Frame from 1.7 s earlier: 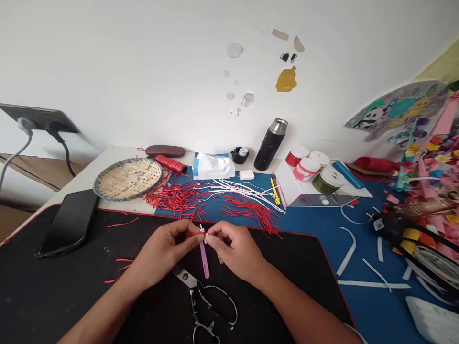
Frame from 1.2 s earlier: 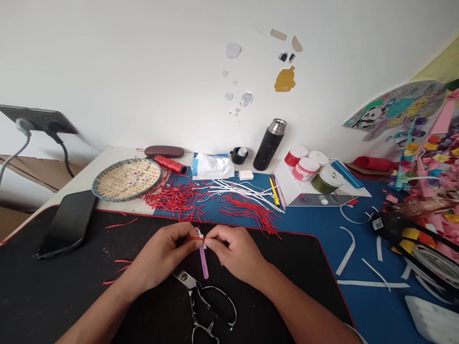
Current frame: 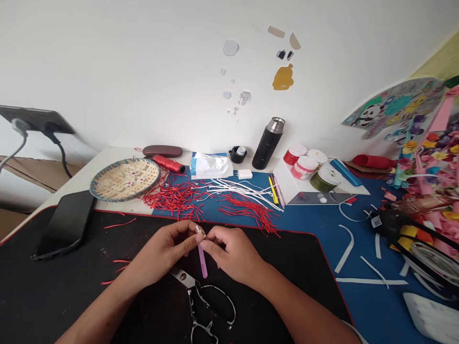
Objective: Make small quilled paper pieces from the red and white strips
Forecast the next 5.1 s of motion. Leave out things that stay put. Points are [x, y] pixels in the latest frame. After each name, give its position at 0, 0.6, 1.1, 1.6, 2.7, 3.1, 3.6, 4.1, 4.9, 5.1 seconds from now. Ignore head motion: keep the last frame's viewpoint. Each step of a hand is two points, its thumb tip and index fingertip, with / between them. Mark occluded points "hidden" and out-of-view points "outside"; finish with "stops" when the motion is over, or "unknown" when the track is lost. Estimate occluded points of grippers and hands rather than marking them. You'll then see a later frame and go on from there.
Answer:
left hand: [206, 236]/[200, 243] [205, 236]/[201, 243] [202, 237]/[203, 239] [202, 237]/[202, 240] [204, 241]/[204, 231] [200, 234]/[201, 237] [195, 222]/[189, 239] [193, 222]/[186, 234] [201, 230]/[192, 239] [202, 231]/[193, 239]

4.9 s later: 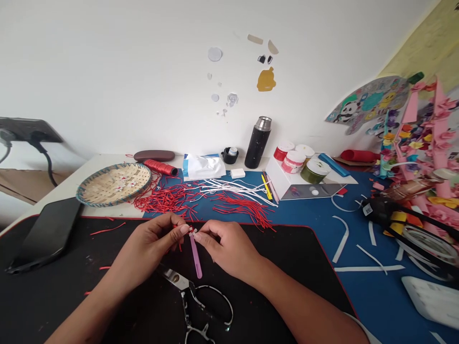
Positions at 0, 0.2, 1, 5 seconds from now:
small red and white quilled paper piece: [192, 231] [192, 233] [197, 240] [190, 244]
left hand: [193, 224]/[185, 236] [193, 225]/[186, 236] [199, 232]/[191, 244] unknown
right hand: [194, 234]/[198, 244] [196, 234]/[196, 240] [195, 236]/[193, 233] [187, 236]/[193, 247]

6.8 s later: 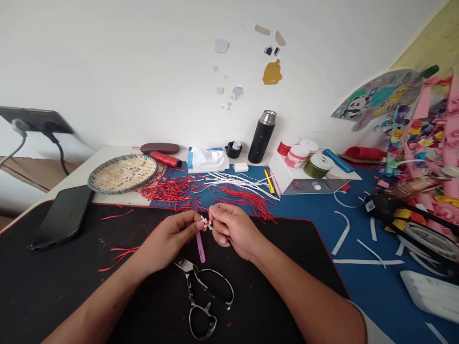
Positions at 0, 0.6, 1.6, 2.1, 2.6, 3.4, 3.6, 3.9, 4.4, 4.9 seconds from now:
small red and white quilled paper piece: [207, 224] [204, 222] [192, 206] [196, 209] [200, 215] [201, 226] [202, 227] [197, 219] stops
left hand: [207, 222]/[204, 235] [202, 216]/[196, 232] [193, 208]/[188, 224] [202, 212]/[198, 219] [197, 209]/[198, 210] [210, 226]/[206, 219] [211, 228]/[209, 217] [200, 218]/[198, 210] [199, 216]/[195, 218] [203, 217]/[202, 217]
right hand: [208, 205]/[213, 220] [208, 207]/[215, 221] [221, 196]/[219, 205] [204, 207]/[206, 220] [203, 215]/[207, 222] [204, 219]/[205, 225] [204, 219]/[204, 227] [206, 215]/[205, 220] [202, 220]/[199, 216] [202, 218]/[204, 222]

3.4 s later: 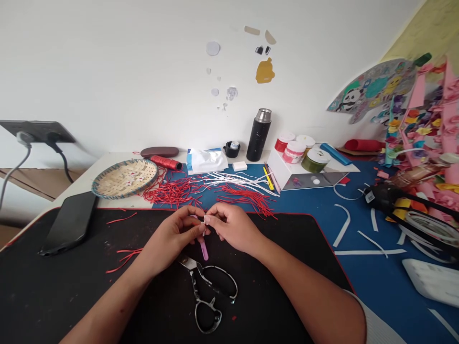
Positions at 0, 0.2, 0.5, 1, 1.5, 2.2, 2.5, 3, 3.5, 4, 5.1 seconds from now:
small red and white quilled paper piece: [203, 225] [204, 226] [198, 218] [200, 218] [200, 221] [204, 216] [204, 216] [203, 216] [203, 215] [188, 202] [178, 198]
pink tweezers: [203, 243] [203, 243] [203, 243] [203, 243] [203, 243] [203, 243] [203, 243] [203, 243] [203, 243] [203, 243] [200, 220]
left hand: [211, 224]/[207, 218] [212, 225]/[210, 215] [201, 216]/[199, 209] [200, 215]/[197, 217] [203, 215]/[203, 216] [209, 220]/[205, 221] [210, 221]/[204, 224] [208, 220]/[203, 222] [207, 218]/[203, 220] [192, 205]/[190, 208] [182, 201]/[182, 206]
right hand: [206, 218]/[207, 224] [205, 218]/[206, 226] [207, 213]/[206, 219] [203, 219]/[200, 215] [203, 217]/[205, 221] [204, 214]/[206, 219] [204, 214]/[205, 220] [206, 214]/[205, 220] [207, 214]/[205, 219] [193, 234]/[203, 227] [196, 223]/[207, 221]

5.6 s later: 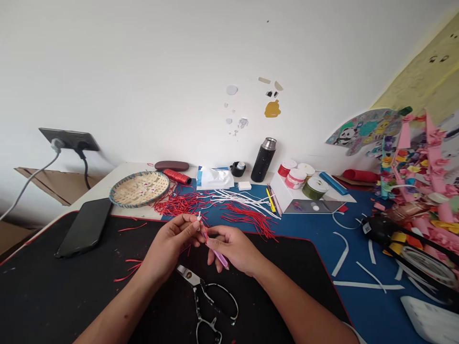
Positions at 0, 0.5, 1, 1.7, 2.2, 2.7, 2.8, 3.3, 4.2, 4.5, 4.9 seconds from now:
pink tweezers: [217, 251] [214, 226] [217, 231] stops
right hand: [203, 238]/[201, 236] [214, 231]/[214, 231] [215, 233]/[215, 234] [216, 232]/[215, 232] [215, 233]/[214, 235] [216, 232]/[215, 234] [216, 233]/[215, 234] [215, 234]/[214, 235] [217, 233]/[216, 233] [216, 234]/[216, 236] [215, 236]/[215, 237]

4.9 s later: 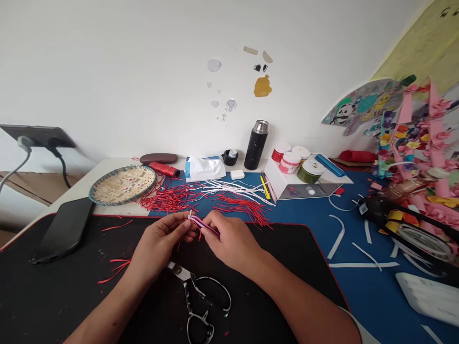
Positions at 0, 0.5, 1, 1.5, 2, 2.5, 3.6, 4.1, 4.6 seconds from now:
pink tweezers: [206, 226] [207, 222] [208, 218] [206, 221] [207, 223] [207, 226] [204, 237] [207, 227] [205, 229]
left hand: [196, 220]/[195, 217] [194, 219]/[193, 218] [192, 219]/[192, 218] [193, 219]/[193, 219] [194, 219]/[193, 218] [195, 221]/[194, 217] [194, 219]/[193, 217] [196, 223]/[194, 221] [195, 229]/[193, 228]
right hand: [205, 229]/[204, 230] [204, 223]/[203, 224] [207, 221]/[206, 222] [206, 222]/[203, 225] [206, 223]/[203, 226] [204, 227]/[203, 230] [194, 231]/[199, 234] [205, 228]/[206, 231] [206, 230]/[207, 230]

